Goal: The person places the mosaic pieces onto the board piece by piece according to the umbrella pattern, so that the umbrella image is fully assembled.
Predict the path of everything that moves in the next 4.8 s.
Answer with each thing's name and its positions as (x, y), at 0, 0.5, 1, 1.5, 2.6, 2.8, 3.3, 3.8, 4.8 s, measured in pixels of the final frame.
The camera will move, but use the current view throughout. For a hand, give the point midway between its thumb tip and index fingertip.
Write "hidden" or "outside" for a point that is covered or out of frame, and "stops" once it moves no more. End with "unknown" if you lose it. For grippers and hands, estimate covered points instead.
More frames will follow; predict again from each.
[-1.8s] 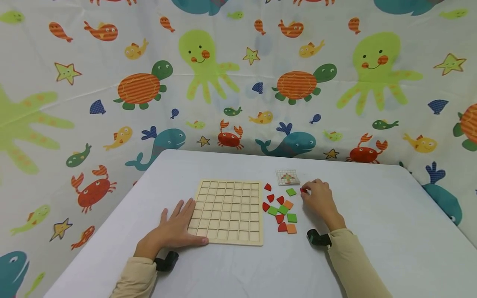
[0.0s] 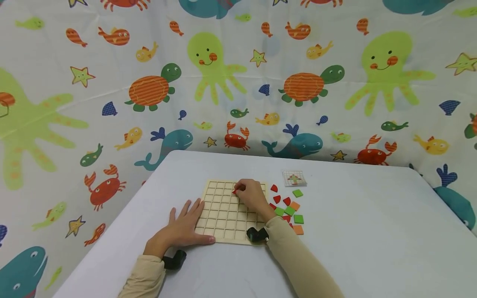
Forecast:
red quarter-circle tile: (274, 189) (274, 189) (274, 189) (274, 189) (274, 187) (272, 182) (262, 174) (238, 178) (226, 197)
right hand: (231, 191) (231, 190) (257, 177) (288, 179) (269, 186) (267, 181) (258, 173) (235, 176) (223, 195)

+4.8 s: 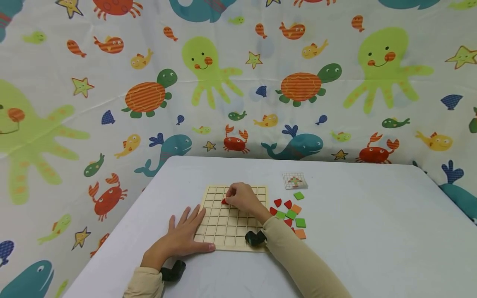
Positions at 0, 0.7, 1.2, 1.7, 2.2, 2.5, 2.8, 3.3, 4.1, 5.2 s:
green square tile: (299, 195) (299, 195) (299, 195) (299, 195) (299, 195) (299, 195) (299, 195) hidden hidden (263, 192)
right hand: (222, 200) (222, 204) (223, 198) (249, 184) (279, 184) (290, 189) (293, 194) (293, 196) (285, 195) (260, 191)

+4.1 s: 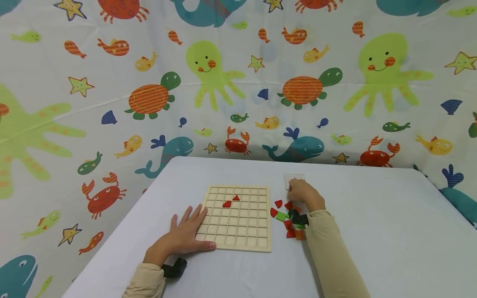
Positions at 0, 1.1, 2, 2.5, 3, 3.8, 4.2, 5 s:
green square tile: hidden (265, 193) (238, 204) stops
right hand: (287, 197) (262, 192) (236, 202) (233, 203) (233, 205) (236, 200) (258, 194) (276, 206)

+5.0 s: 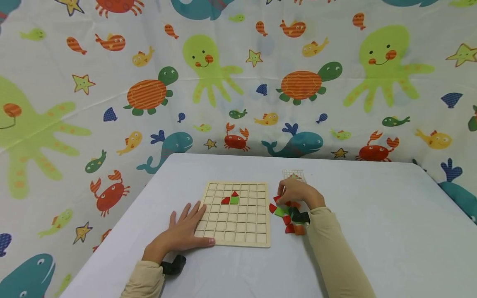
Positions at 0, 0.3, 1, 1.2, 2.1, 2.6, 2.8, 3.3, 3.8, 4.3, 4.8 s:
red quarter-circle tile: (277, 199) (278, 198) (277, 197) (275, 194) (254, 191) (246, 198) stops
right hand: (275, 202) (274, 202) (272, 200) (272, 195) (250, 190) (241, 196) (240, 196) (238, 199) (237, 201) (238, 204) (234, 199)

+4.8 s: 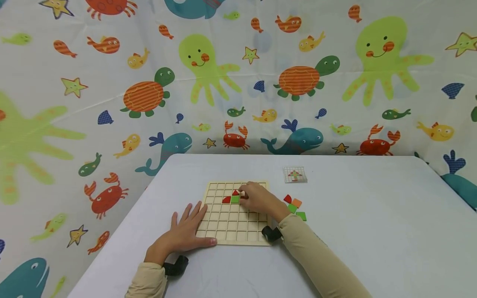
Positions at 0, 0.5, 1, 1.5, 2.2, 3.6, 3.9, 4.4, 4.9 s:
red quarter-circle tile: (288, 199) (288, 199) (288, 199) (288, 199) (288, 202) (273, 177) (268, 177) (249, 179) (230, 186)
right hand: (234, 199) (234, 200) (240, 193) (260, 190) (284, 201) (269, 179) (264, 177) (247, 180) (228, 186)

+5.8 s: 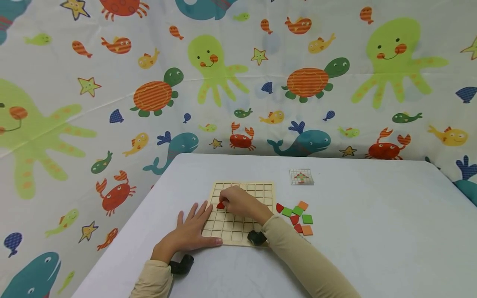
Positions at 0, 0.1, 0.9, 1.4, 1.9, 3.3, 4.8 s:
green square tile: (287, 212) (287, 212) (287, 212) (287, 212) (287, 212) (287, 213) (279, 180)
right hand: (218, 204) (217, 205) (217, 209) (220, 210) (224, 200) (281, 210) (275, 179)

